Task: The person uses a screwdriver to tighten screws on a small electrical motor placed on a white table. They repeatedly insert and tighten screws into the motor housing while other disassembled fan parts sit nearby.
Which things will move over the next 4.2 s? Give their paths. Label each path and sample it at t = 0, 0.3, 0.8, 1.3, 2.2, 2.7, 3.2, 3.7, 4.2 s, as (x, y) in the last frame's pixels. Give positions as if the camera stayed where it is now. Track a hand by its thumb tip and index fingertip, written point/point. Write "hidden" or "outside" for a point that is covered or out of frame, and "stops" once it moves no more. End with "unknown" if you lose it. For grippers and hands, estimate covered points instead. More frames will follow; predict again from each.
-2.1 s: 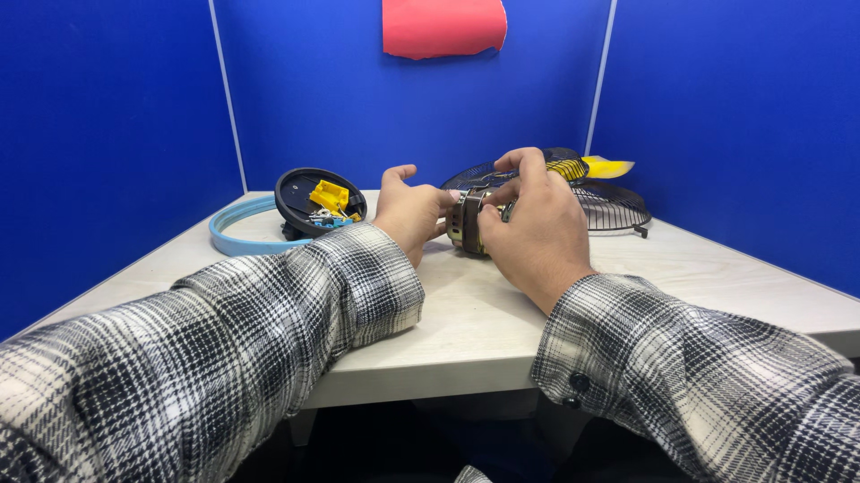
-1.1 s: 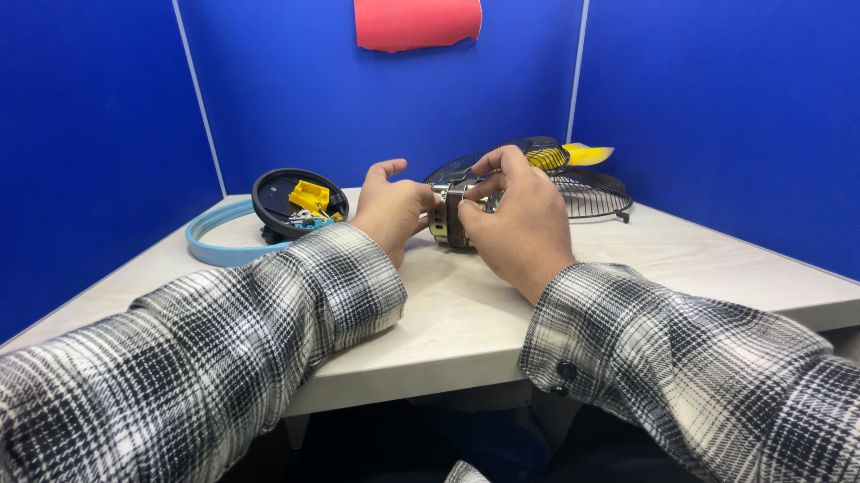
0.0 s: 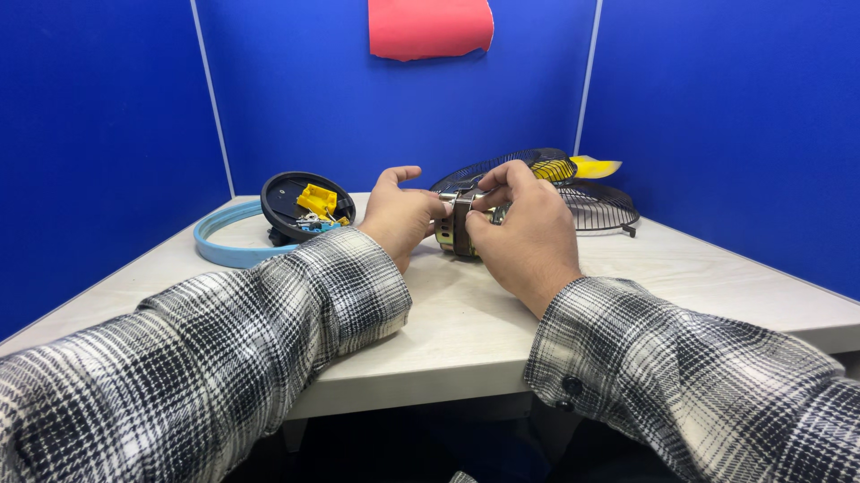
red and black screwdriver: hidden hidden hidden (530, 253) (546, 210) (521, 206) (518, 214) (519, 215) (521, 205)
left hand: (446, 205)/(419, 174) (448, 202)/(419, 173) (448, 207)/(423, 174) (491, 218)/(441, 186) (439, 210)/(417, 194) (430, 210)/(418, 198) stops
right hand: (475, 214)/(488, 191) (477, 215)/(488, 192) (475, 211)/(487, 188) (521, 241)/(553, 262) (559, 217)/(569, 225) (532, 209)/(537, 197) (534, 212)/(536, 203) (534, 212)/(538, 202) (551, 189)/(569, 190)

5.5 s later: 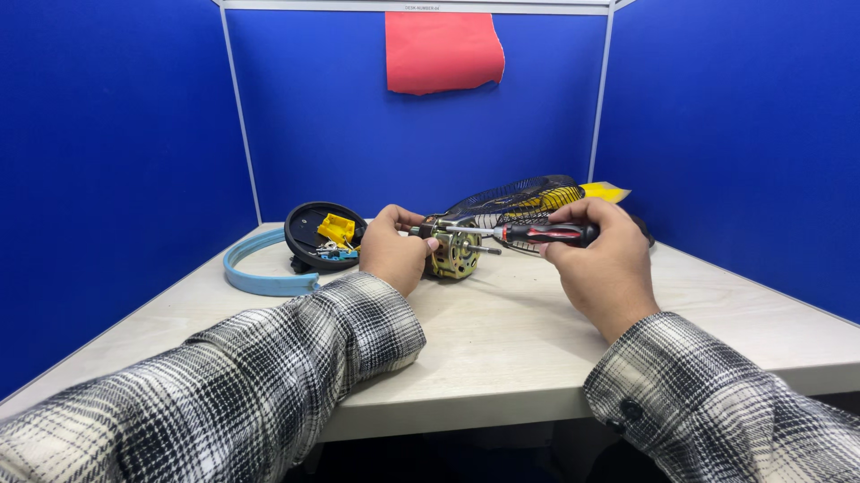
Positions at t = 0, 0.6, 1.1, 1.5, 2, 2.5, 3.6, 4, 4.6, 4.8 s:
red and black screwdriver: (517, 233) (513, 231) (509, 230) (506, 241) (503, 235) (500, 245) (500, 250) (493, 258) stops
left hand: (434, 241)/(423, 227) (433, 241)/(420, 225) (428, 240)/(415, 225) (424, 240)/(411, 226) (420, 241)/(408, 226) (425, 236)/(407, 222) (451, 256)/(424, 213) (449, 258)/(421, 213) stops
right hand: (534, 237)/(548, 216) (536, 238)/(553, 216) (519, 232)/(543, 216) (521, 241)/(530, 247) (513, 247)/(526, 229) (511, 256)/(524, 261) (505, 267)/(522, 257) (498, 275)/(491, 243) (496, 267)/(487, 262) (500, 261)/(510, 278)

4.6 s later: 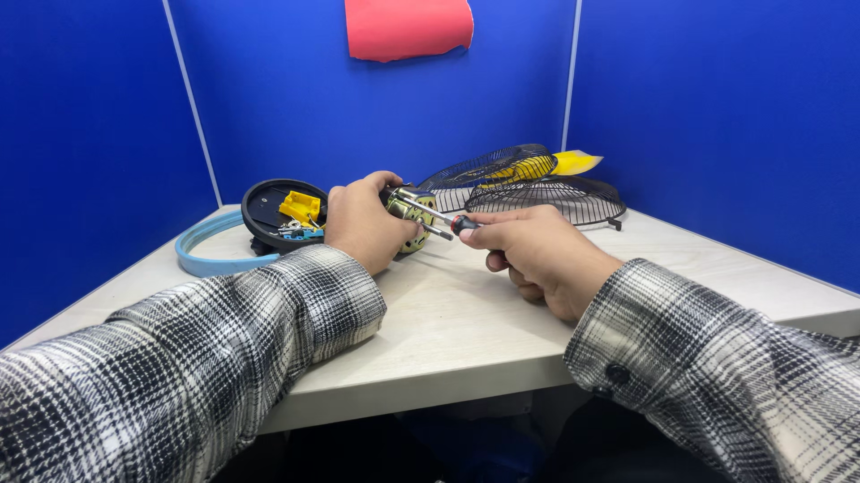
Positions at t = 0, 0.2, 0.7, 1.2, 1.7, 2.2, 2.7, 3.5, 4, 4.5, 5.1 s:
red and black screwdriver: (462, 225) (462, 227) (472, 231) (466, 232) (514, 237) (502, 245) (500, 245) (487, 246) (494, 247) stops
left hand: (422, 232)/(402, 188) (419, 233)/(401, 188) (427, 233)/(410, 190) (427, 230)/(415, 190) (426, 220)/(365, 181) (426, 206)/(364, 161) (443, 210)/(393, 180) (286, 222)/(276, 217) (408, 186)/(404, 179) (476, 215)/(469, 205) (474, 211)/(467, 203)
right hand: (469, 236)/(461, 231) (474, 229)/(484, 247) (464, 238)/(476, 232) (469, 235)/(472, 264) (525, 244)/(531, 240) (506, 260)/(515, 249) (502, 259)/(514, 246) (491, 264)/(494, 240) (478, 216)/(484, 208) (490, 214)/(487, 223) (490, 213)/(489, 226)

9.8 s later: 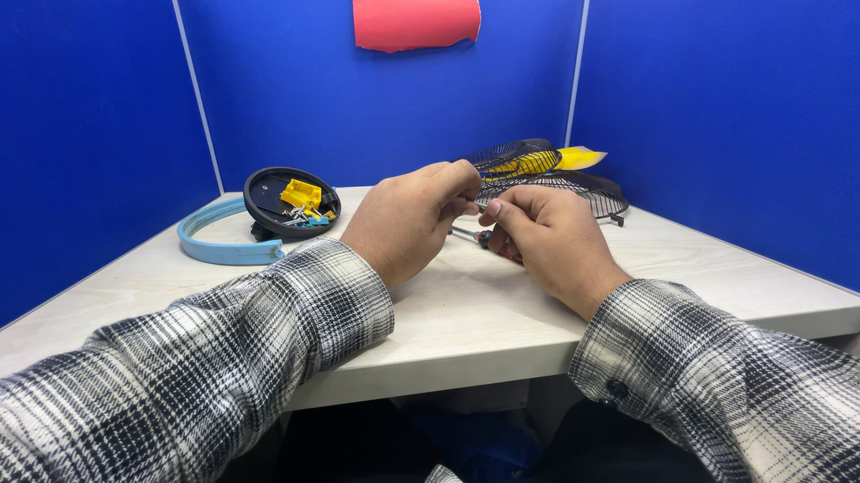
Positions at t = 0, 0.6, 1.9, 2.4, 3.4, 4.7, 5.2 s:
brass-colored fan motor: hidden hidden hidden (411, 214) (456, 221) stops
long silver screw: (481, 207) (482, 206) (480, 207) (469, 207) (475, 197) (459, 197) (454, 199)
left hand: (467, 204)/(468, 194) (467, 201)/(465, 191) (470, 202)/(463, 192) (377, 159)/(369, 170) (439, 197)/(435, 191) (439, 194)/(437, 196) (439, 197)/(435, 198)
right hand: (488, 205)/(479, 225) (484, 216)/(485, 221) (490, 212)/(492, 215) (479, 213)/(482, 216) (489, 195)/(493, 195) (484, 208)/(499, 161) (470, 217)/(493, 165)

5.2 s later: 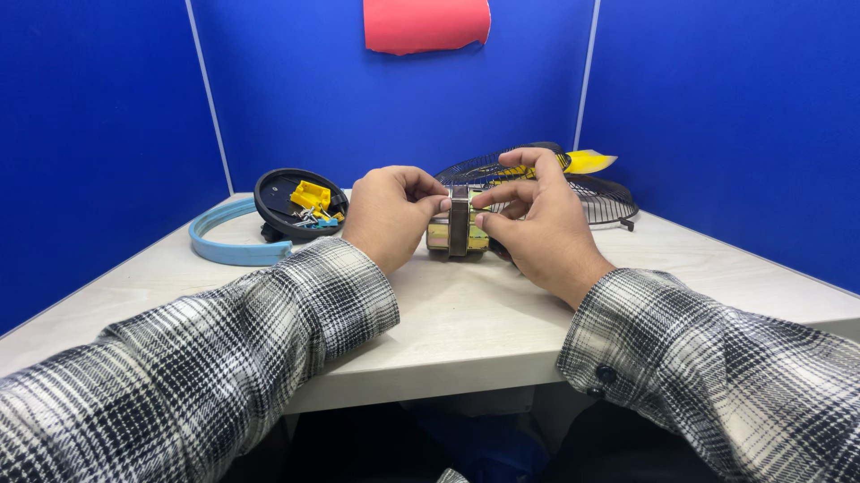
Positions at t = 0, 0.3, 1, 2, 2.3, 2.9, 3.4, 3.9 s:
left hand: (447, 198)/(443, 199) (441, 195)/(433, 198) (438, 193)/(431, 195) (432, 195)/(439, 186) stops
right hand: (478, 218)/(501, 167) (468, 238)/(491, 167) (466, 235)/(484, 180) (467, 232)/(479, 189) stops

